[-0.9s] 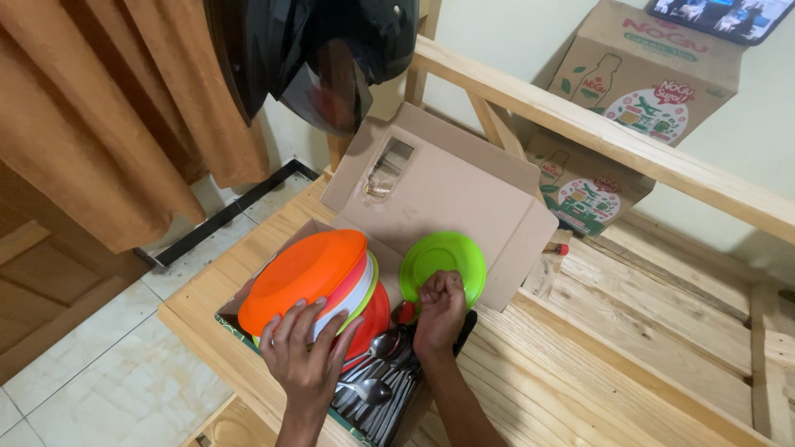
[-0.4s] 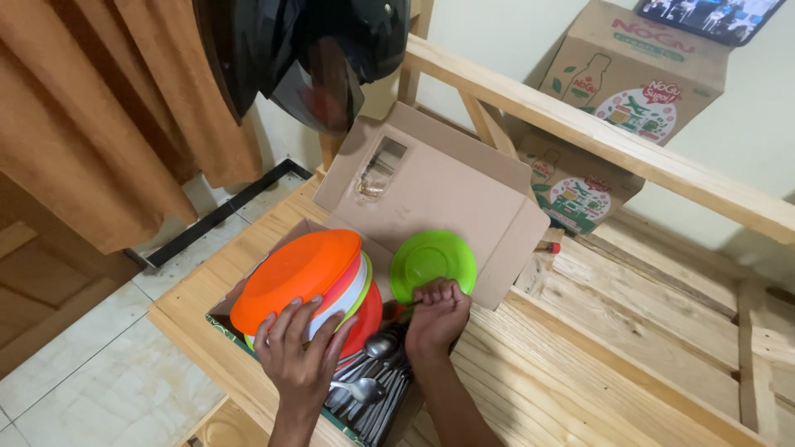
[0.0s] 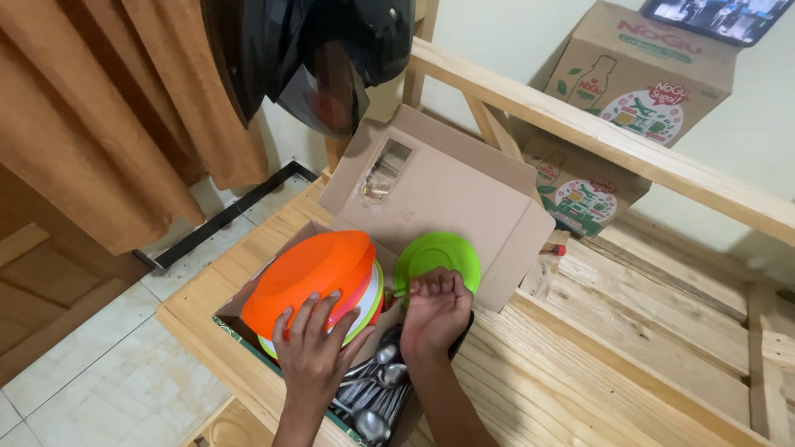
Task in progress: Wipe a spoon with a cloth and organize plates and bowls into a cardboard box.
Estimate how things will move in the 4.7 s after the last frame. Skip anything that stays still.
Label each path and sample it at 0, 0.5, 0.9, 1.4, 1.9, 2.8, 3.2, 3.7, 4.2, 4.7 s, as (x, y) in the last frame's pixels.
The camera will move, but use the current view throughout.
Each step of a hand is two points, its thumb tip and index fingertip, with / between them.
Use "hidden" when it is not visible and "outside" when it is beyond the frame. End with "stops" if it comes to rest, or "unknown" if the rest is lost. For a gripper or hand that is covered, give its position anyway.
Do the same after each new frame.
stack of colorful plastic plates with orange top: (313, 291) (315, 289) (313, 284) (314, 289) (316, 290) (328, 297) (332, 296) stops
green plastic bowl: (437, 267) (437, 267) (437, 267) (436, 270) (389, 308) hidden hidden hidden hidden hidden
metal spoon: hidden hidden (500, 314) (489, 331) (490, 337) (490, 351) (456, 350) (407, 349) (393, 349) hidden
left hand: (366, 328)/(352, 312) (365, 332)/(358, 306) (357, 325)/(344, 305) (357, 327)/(343, 307) (359, 327)/(345, 309) (382, 341)/(374, 316) (381, 356)/(384, 326) (351, 399)/(378, 360) (351, 374)/(360, 352) (358, 363)/(358, 358)
right hand: (458, 277)/(449, 291) (463, 267)/(452, 283) (529, 244)/(532, 255) (467, 266)/(483, 272) (403, 286)/(422, 289) (431, 272)/(444, 285) (482, 256)/(473, 272) (430, 306)/(423, 307) (399, 380)/(401, 372) (369, 411)/(382, 371)

